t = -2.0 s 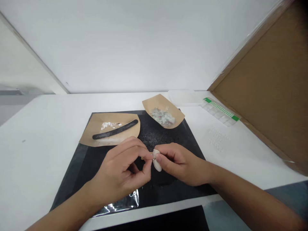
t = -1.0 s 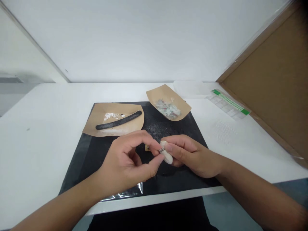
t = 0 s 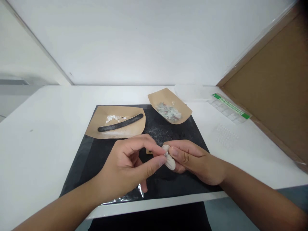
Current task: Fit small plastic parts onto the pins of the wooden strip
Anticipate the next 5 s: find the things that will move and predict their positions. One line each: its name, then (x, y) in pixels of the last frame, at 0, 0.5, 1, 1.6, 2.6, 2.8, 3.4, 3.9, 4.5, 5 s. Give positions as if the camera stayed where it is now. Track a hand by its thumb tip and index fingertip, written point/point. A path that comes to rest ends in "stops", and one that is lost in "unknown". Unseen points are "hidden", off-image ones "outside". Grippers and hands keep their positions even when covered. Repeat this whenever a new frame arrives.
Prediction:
small translucent plastic nail tip: (166, 154) (166, 158) (168, 157) (160, 145) (159, 143) (159, 143) (157, 146) (153, 147) stops
left hand: (164, 159)/(166, 155) (165, 157)/(167, 161) (158, 148)/(160, 150) (126, 115)/(125, 119) (131, 120)/(129, 120) (144, 136)/(143, 132) (153, 153)/(154, 144) (154, 157)/(151, 145) (152, 150)/(152, 145) (152, 151)/(151, 144)
right hand: (168, 148)/(176, 166) (169, 153)/(176, 170) (168, 161)/(173, 174) (160, 146)/(164, 149) (160, 143)/(160, 145) (161, 141)/(162, 146) (159, 146)/(161, 143) (157, 151)/(162, 146) (159, 151)/(158, 149) (160, 149)/(159, 151)

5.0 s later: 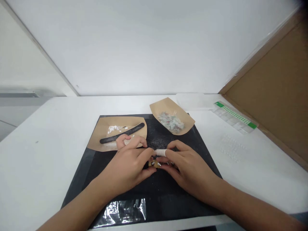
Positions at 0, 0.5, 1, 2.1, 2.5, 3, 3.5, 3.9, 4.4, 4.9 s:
small translucent plastic nail tip: (155, 159) (155, 161) (155, 162) (160, 164) stops
translucent gray plastic nail tip: hidden hidden hidden hidden hidden (185, 126) (168, 141) (167, 160) (164, 162) (163, 162)
left hand: (154, 164)/(153, 158) (153, 164)/(151, 161) (154, 163)/(152, 160) (143, 141)/(152, 140) (150, 147)/(151, 149) (146, 144)/(149, 147) (150, 146)/(156, 136) (157, 160)/(171, 159) (157, 160)/(166, 161) (158, 158)/(164, 162)
right hand: (163, 163)/(162, 165) (162, 163)/(161, 164) (162, 163)/(159, 148) (194, 118)/(196, 126) (184, 125)/(185, 124) (187, 124)/(186, 123) (173, 142)/(171, 126) (169, 166)/(163, 141) (168, 171)/(160, 149) (161, 174)/(161, 154)

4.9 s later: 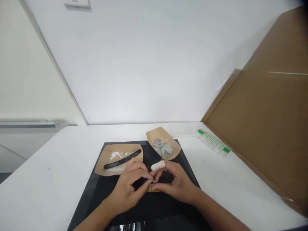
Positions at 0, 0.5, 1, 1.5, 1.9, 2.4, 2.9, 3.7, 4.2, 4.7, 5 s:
curved black nail file: (123, 160) (123, 160) (123, 160) (123, 160) (123, 159) (129, 157) (131, 160) (130, 157) (131, 158) (134, 155) (134, 151)
translucent gray plastic nail tip: (153, 182) (154, 177) (155, 172) (159, 164) (157, 162) (142, 153) (140, 156) (138, 154) (138, 155) (142, 151) (147, 148)
left hand: (150, 178)/(154, 181) (152, 180)/(156, 178) (153, 176)/(157, 172) (127, 156)/(127, 152) (125, 160)/(123, 161) (131, 158)/(132, 162) (136, 158)/(136, 168) (133, 156)/(132, 165) (134, 157)/(133, 166) (137, 155)/(137, 159) (136, 154)/(138, 145)
right hand: (152, 191)/(152, 175) (154, 180)/(154, 173) (156, 171)/(155, 169) (161, 164)/(162, 167) (160, 162)/(164, 168) (145, 152)/(148, 160) (145, 154)/(147, 163) (142, 153)/(142, 161) (142, 152)/(143, 161) (144, 151)/(148, 157) (147, 150)/(150, 148)

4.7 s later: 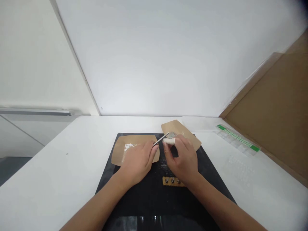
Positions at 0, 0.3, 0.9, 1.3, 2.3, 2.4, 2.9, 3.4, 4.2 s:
curved black nail file: (154, 146) (153, 142) (153, 151) (153, 152) (123, 142) (119, 136) (152, 153) (153, 150) (155, 150)
brown paper tray with white scraps: (135, 150) (135, 150) (135, 150) (135, 150) (153, 154) stops
translucent gray plastic nail tip: (163, 142) (168, 139) (166, 142) (165, 142) (169, 144) (168, 145) (162, 148) (160, 149) (164, 143)
left hand: (157, 146)/(155, 151) (155, 145)/(157, 136) (161, 150)/(163, 154) (159, 149)/(157, 158) (133, 143)/(131, 142) (132, 137)/(126, 127) (159, 153)/(156, 163) (158, 149)/(156, 160) (157, 150)/(153, 161)
right hand: (166, 142)/(170, 149) (169, 141)/(171, 140) (167, 142)/(167, 144) (167, 142)/(168, 145) (172, 142)/(175, 146) (171, 144)/(175, 149) (165, 147)/(169, 154) stops

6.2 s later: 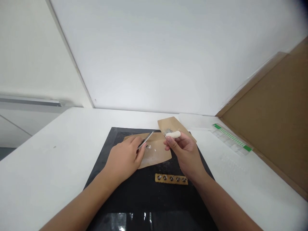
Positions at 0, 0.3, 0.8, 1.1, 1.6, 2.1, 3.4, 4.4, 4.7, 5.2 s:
curved black nail file: (139, 146) (138, 148) (133, 152) stops
translucent gray plastic nail tip: (165, 135) (165, 136) (158, 147) (159, 151) (162, 157) (164, 159) (189, 179) (190, 180) (190, 181) hidden
left hand: (145, 144)/(143, 144) (145, 145)/(143, 139) (156, 148)/(158, 148) (157, 149)/(158, 152) (162, 155)/(160, 154) (164, 157)/(162, 158) (178, 188)/(185, 173) (184, 186)/(191, 178) (185, 186)/(188, 179) (191, 187)/(187, 184)
right hand: (167, 136)/(166, 139) (166, 139)/(168, 143) (162, 147)/(170, 155) (165, 148)/(173, 159) (160, 155)/(171, 162) (160, 164)/(164, 148) (187, 188)/(188, 169) (185, 186)/(188, 175) (187, 198)/(185, 173) (193, 186)/(192, 166)

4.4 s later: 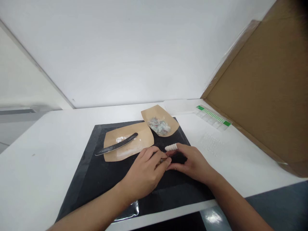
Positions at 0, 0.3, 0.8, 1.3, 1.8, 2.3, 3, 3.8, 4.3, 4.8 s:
left hand: (165, 166)/(172, 159) (167, 167)/(170, 160) (171, 166)/(169, 164) (171, 167)/(169, 168) (170, 166)/(170, 166) (167, 162)/(171, 160) (166, 161)/(166, 162) (166, 160)/(165, 161) (158, 156)/(159, 156) (136, 140)/(143, 135)
right hand: (166, 167)/(169, 157) (167, 176)/(167, 155) (173, 166)/(172, 148) (175, 164)/(171, 145) (174, 162)/(171, 148) (173, 164)/(169, 152) (171, 163)/(171, 154) (172, 162)/(170, 154) (178, 145)/(176, 149) (167, 124)/(163, 124)

